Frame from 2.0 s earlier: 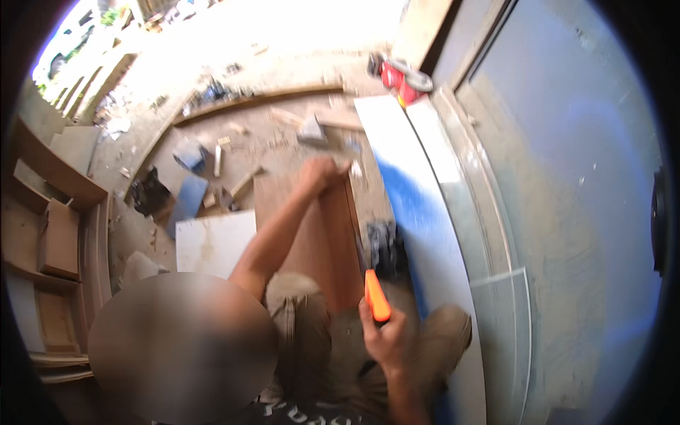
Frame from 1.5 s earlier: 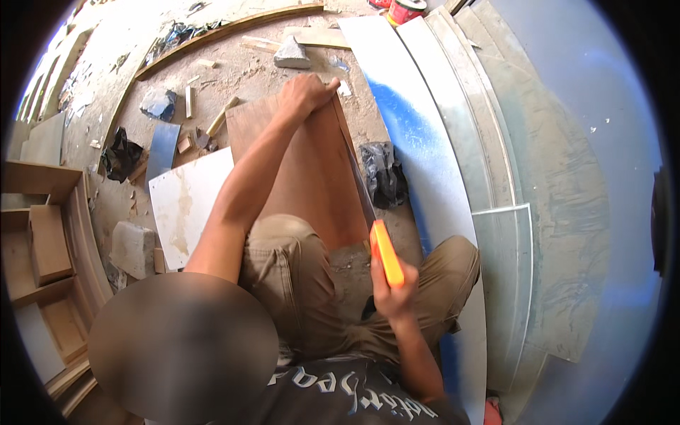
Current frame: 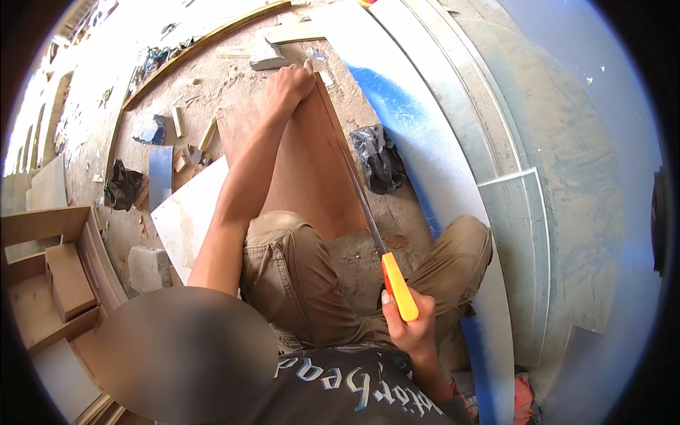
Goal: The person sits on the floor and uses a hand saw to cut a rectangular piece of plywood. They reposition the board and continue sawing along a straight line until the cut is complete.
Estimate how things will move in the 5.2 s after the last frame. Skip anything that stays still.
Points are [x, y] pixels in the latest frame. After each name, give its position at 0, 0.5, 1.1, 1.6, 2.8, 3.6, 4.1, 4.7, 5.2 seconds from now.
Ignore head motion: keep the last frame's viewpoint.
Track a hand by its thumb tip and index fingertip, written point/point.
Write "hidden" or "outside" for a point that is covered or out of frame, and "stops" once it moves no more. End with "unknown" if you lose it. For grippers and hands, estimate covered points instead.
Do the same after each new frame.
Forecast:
hand saw with orange-yellow handle: [387, 257] [374, 210] [373, 237] [378, 243] [359, 223] [382, 263] [371, 230] [359, 243] [377, 215]
brown rectangular plywood board: [301, 165] [299, 163] [297, 167] [295, 164] [288, 168] [290, 169] [293, 165] [289, 181] [279, 169]
left hand: [308, 62]/[297, 80] [299, 64]/[295, 82] [294, 70]/[292, 83] [291, 68]/[288, 80] [282, 70]/[279, 80] [289, 70]/[286, 79] [289, 71]/[285, 77] [302, 129]/[283, 103] unknown
right hand: [385, 298]/[388, 303] [375, 251]/[376, 256] [372, 280]/[377, 286] [378, 287]/[380, 291] [360, 266]/[364, 270] [386, 312]/[388, 313] [372, 264]/[374, 270] [356, 280]/[362, 287] [380, 255]/[383, 258]

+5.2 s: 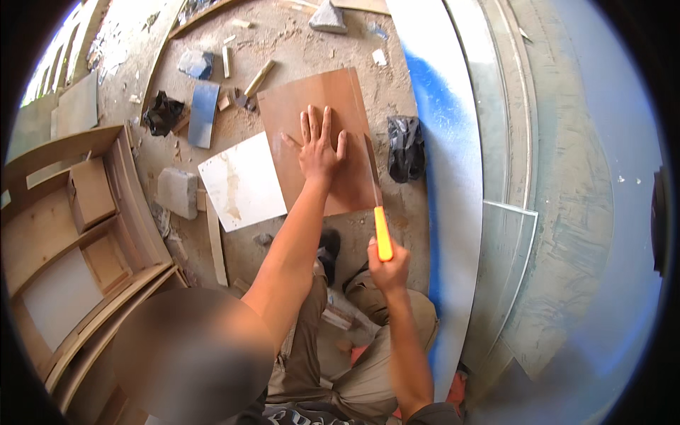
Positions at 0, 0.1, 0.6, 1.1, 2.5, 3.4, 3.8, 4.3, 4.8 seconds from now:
hand saw with orange-yellow handle: [379, 212] [378, 210] [383, 224] [388, 239] [390, 250] [382, 213] [389, 233] [383, 228] [381, 242]
right hand: [371, 243]/[373, 245] [370, 245]/[373, 251] [378, 259]/[379, 268] [382, 272]/[381, 280] [384, 286]/[385, 297] [379, 252]/[379, 256] [384, 271]/[385, 273] [378, 264]/[381, 277] [372, 280]/[372, 282]

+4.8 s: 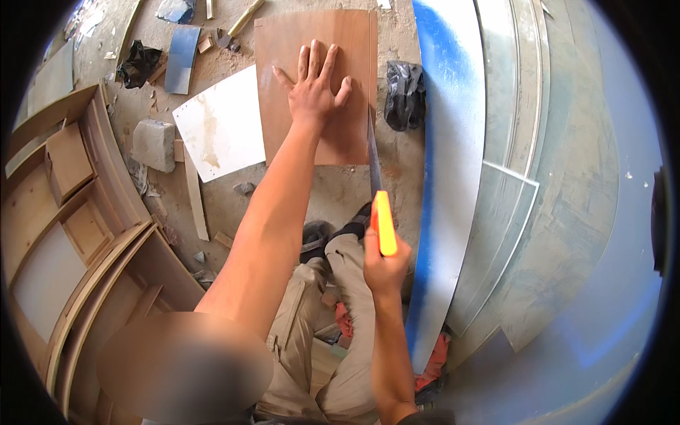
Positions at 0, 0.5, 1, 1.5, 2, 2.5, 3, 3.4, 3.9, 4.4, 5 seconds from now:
hand saw with orange-yellow handle: [380, 195] [375, 241] [375, 240] [387, 209] [374, 217] [375, 218] [378, 220] [374, 226] [366, 235] [357, 220] [416, 173]
brown rectangular plywood board: [318, 88] [315, 87] [317, 79] [336, 68] [317, 90] [319, 95] [317, 89] [326, 91] stops
left hand: [348, 80]/[334, 47] [348, 76]/[333, 44] [351, 63]/[333, 32] [357, 88]/[351, 53] [327, 147]/[331, 106] [328, 151]/[334, 115] [339, 123]/[322, 93] [341, 98]/[317, 69] unknown
right hand: [369, 239]/[368, 241] [366, 264]/[367, 274] [365, 260]/[364, 263] [371, 227]/[371, 235] [364, 236]/[365, 242] [365, 239]/[367, 240] [369, 237]/[372, 242] [366, 247]/[364, 251] [356, 253]/[355, 258] [343, 241]/[343, 247] [391, 182]/[390, 178]

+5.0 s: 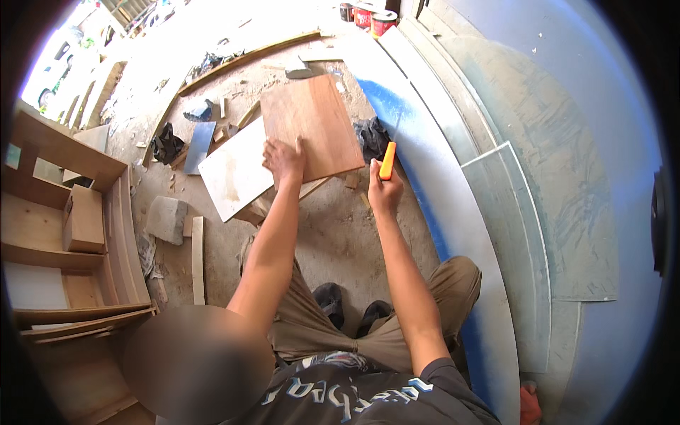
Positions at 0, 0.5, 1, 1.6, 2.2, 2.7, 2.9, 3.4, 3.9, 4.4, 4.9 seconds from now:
hand saw with orange-yellow handle: [391, 148] [375, 162] [369, 192] [387, 149] [378, 148] [375, 150] [388, 159] [384, 203] [387, 204] [399, 200] [392, 136]
brown rectangular plywood board: [312, 127] [308, 146] [252, 210] [300, 130] [307, 135] [302, 135] [313, 140] [309, 179] [315, 182] stops
small wooden stool with stained white top: [235, 170] [235, 170] [235, 170] [235, 170] [235, 170] [235, 174] [245, 177] [236, 214] [228, 205] stops
left hand: [302, 138]/[268, 138] [255, 152]/[268, 156] [245, 156]/[250, 158] [249, 134]/[263, 146] [280, 153]/[273, 155] [259, 180]/[271, 177] [267, 188]/[279, 186] [276, 227]/[282, 230] [309, 147]/[290, 140] [310, 132]/[285, 122] [287, 148]/[257, 139]
right hand: [375, 162]/[375, 168] [364, 189]/[366, 179] [356, 239]/[366, 217] [373, 166]/[375, 169] [370, 157]/[373, 164] [361, 144]/[365, 161] [371, 157]/[373, 162] [374, 206]/[377, 208] [377, 212]/[380, 221] [377, 209]/[389, 211] [371, 160]/[380, 159]

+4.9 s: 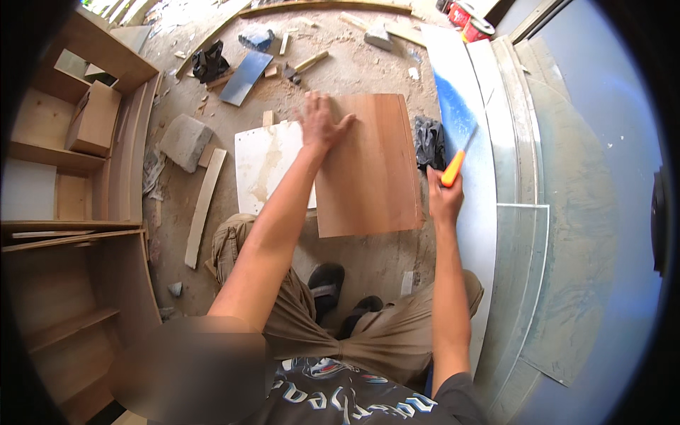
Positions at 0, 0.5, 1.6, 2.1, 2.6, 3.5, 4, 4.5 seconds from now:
hand saw with orange-yellow handle: [460, 156] [426, 158] [453, 69] [426, 46] [383, 16] outside [358, 4] [357, 2]
brown rectangular plywood board: [367, 165] [371, 175] [403, 81] [381, 55] [345, 31] [324, 12] stops
small wooden stool with stained white top: [268, 165] [280, 178] [326, 62] [311, 33] [277, 35] [275, 15] stops
left hand: [348, 119]/[318, 95] [249, 184]/[245, 206] [297, 78]/[293, 100] [285, 46]/[283, 62] [256, 48]/[255, 64] [304, 14]/[283, 10] [325, 13]/[309, 4] [321, 9]/[306, 1]
right hand: [431, 170]/[438, 171] [407, 169]/[418, 174] [437, 71]/[450, 81] [410, 46]/[422, 54] [368, 19]/[384, 25] [349, 1]/[362, 3] [355, 11]/[369, 12] [352, 8]/[365, 11]

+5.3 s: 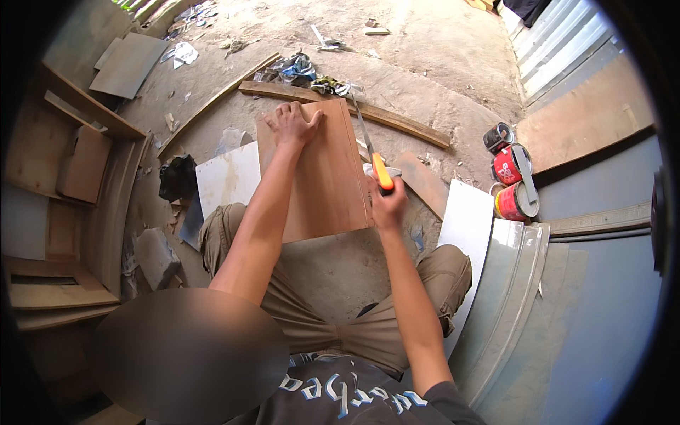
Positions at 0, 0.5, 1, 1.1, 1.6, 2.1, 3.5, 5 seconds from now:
hand saw with orange-yellow handle: [377, 159] [405, 232] [395, 254] [395, 259] [407, 243] [405, 237] [414, 274] [410, 268]
brown rectangular plywood board: [318, 172] [326, 170] [337, 174] [334, 174] [342, 170] [343, 174] [344, 167] [340, 168]
left hand: [322, 112]/[294, 103] [330, 99]/[299, 102] [346, 96]/[320, 103] [342, 95]/[321, 102] [358, 90]/[340, 101] [376, 95]/[348, 104] [355, 80]/[348, 89] [360, 83]/[353, 93]
right hand: [370, 178]/[383, 184] [401, 261]/[402, 266] [389, 289]/[397, 293] [388, 292]/[397, 295] [403, 272]/[410, 281] [404, 272]/[410, 281] [417, 300]/[416, 305] [411, 301]/[410, 298]

